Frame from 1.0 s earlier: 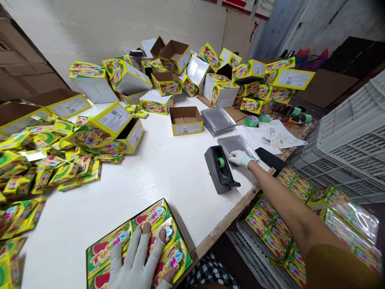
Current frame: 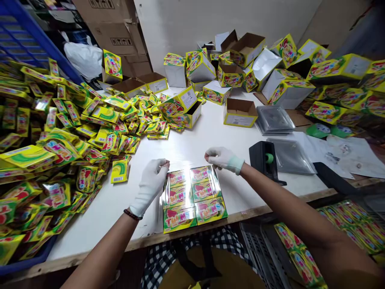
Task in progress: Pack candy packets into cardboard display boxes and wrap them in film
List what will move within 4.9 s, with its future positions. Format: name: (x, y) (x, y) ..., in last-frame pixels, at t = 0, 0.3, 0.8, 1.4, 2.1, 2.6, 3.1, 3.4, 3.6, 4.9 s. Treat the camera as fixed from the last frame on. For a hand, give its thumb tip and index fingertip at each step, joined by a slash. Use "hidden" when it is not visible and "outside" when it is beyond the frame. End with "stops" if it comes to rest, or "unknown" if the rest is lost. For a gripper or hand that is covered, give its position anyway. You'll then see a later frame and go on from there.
filled candy display box: (192, 197) (194, 198) (195, 196) (196, 195) (195, 194) (195, 194) (194, 194) (195, 191) (196, 190) (205, 172)
clear plastic cover: (190, 186) (194, 195) (196, 193) (196, 193) (195, 192) (195, 192) (195, 192) (195, 189) (197, 188) (205, 170)
piece of clear tape: hidden hidden hidden (279, 172) (280, 187) (227, 184) (223, 182) hidden hidden hidden
left hand: (168, 164)/(168, 163) (169, 175)/(170, 172) (222, 189)/(221, 174) (221, 188)/(221, 173) (222, 192)/(220, 173) (224, 199)/(221, 174) (218, 192)/(228, 181) (190, 224)/(210, 213) (188, 217)/(206, 209) (188, 201)/(195, 202)
right hand: (209, 162)/(207, 160) (212, 167)/(209, 167) (226, 204)/(220, 190) (278, 173)/(276, 176) (278, 188)/(277, 193) (229, 189)/(231, 190) (220, 191)/(217, 191) (250, 188)/(250, 187) (295, 173)/(290, 173) (276, 184)/(276, 189)

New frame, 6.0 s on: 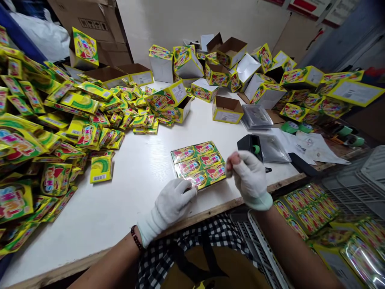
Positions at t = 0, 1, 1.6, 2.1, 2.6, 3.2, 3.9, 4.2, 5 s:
filled candy display box: (199, 166) (201, 167) (201, 165) (201, 163) (202, 167) (200, 169) (205, 168) (209, 159) (209, 158)
clear plastic cover: (199, 164) (201, 164) (201, 163) (201, 160) (202, 165) (200, 166) (205, 166) (209, 157) (209, 156)
piece of clear tape: (229, 166) (204, 190) (206, 190) hidden hidden hidden hidden hidden hidden
piece of clear tape: hidden hidden hidden hidden hidden hidden hidden (264, 165) (263, 176)
left hand: (191, 195)/(196, 193) (191, 194)/(199, 188) (205, 186)/(201, 188) (202, 185)/(201, 187) (188, 156)/(186, 150) (196, 189)/(189, 186) (196, 203)/(200, 199) (203, 189)/(206, 187) (203, 186)/(207, 185)
right hand: (230, 161)/(228, 163) (206, 189)/(207, 198) (205, 193)/(206, 199) (221, 149)/(222, 131) (234, 173)/(239, 163) (198, 167)/(196, 153) (242, 179)/(237, 167) (271, 163)/(266, 165) (264, 178)/(264, 182)

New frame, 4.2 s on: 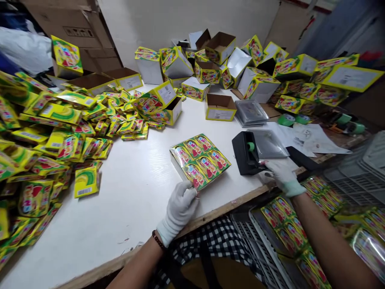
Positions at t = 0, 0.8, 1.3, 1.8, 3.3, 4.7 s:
piece of clear tape: (260, 162) (260, 175) (205, 188) hidden hidden hidden
left hand: (194, 195)/(198, 193) (194, 192)/(197, 191) (195, 193)/(201, 185) (201, 187)/(200, 188) (175, 180)/(174, 180) (186, 183)/(191, 183)
right hand: (266, 160)/(262, 163) (260, 177)/(261, 180) (206, 185)/(207, 192) (212, 190)/(212, 189) (211, 185)/(200, 181) (260, 175)/(258, 178)

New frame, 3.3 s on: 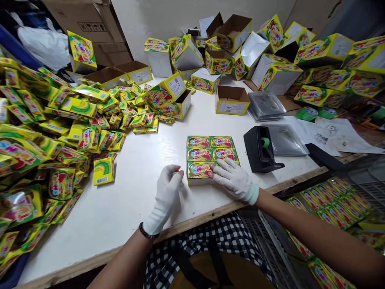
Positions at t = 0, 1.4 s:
left hand: (184, 174)/(183, 173) (195, 177)/(201, 178)
right hand: (220, 180)/(209, 175) (275, 173)/(271, 176)

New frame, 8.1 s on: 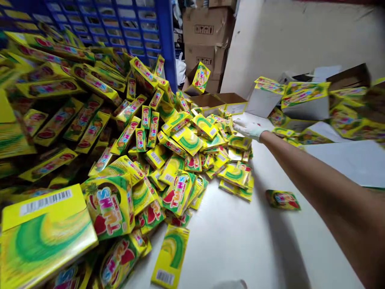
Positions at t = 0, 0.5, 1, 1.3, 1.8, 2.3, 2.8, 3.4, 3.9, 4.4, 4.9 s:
yellow-green candy packet: (283, 200) (283, 200) (283, 200) (282, 200) outside hidden outside outside hidden hidden hidden
left hand: (245, 285)/(247, 278) (225, 284)/(234, 256) (226, 276)/(231, 253) unknown

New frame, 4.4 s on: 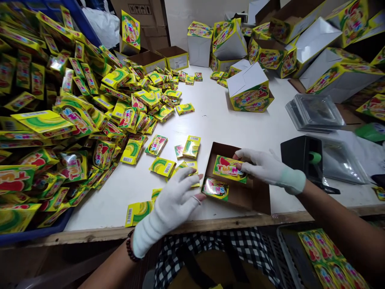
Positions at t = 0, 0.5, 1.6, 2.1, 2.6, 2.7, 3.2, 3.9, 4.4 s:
open cardboard display box: (237, 177) (237, 177) (237, 177) (237, 177) (237, 177) (237, 177) (230, 183) (229, 191) (229, 191)
yellow-green candy packet: (230, 169) (215, 189) (219, 188) (219, 188) (219, 188) (219, 188) (219, 188) (219, 188) hidden
yellow-green candy packet: (180, 169) (182, 173) (213, 169) (209, 171) (213, 172) stops
yellow-green candy packet: (192, 170) (192, 170) (191, 169) (181, 167) (207, 166) (221, 171) (243, 201) (237, 207) (237, 207)
yellow-green candy packet: (156, 195) (156, 195) (156, 195) (156, 195) (156, 195) (156, 195) (156, 195) (166, 192) (218, 185)
left hand: (202, 193)/(202, 180) (186, 196)/(188, 179) (196, 183)/(195, 176) (166, 173)/(176, 173) (188, 169)/(198, 170) (202, 171)/(210, 170) (218, 219)/(222, 224) (171, 195)/(165, 178) (193, 198)/(185, 169)
right hand: (235, 167)/(230, 163) (219, 184)/(214, 182) (220, 168)/(220, 162) (222, 174)/(215, 163) (228, 157)/(222, 152) (235, 160)/(224, 149) (251, 194)/(241, 187) (226, 189)/(224, 185) (225, 187)/(220, 183)

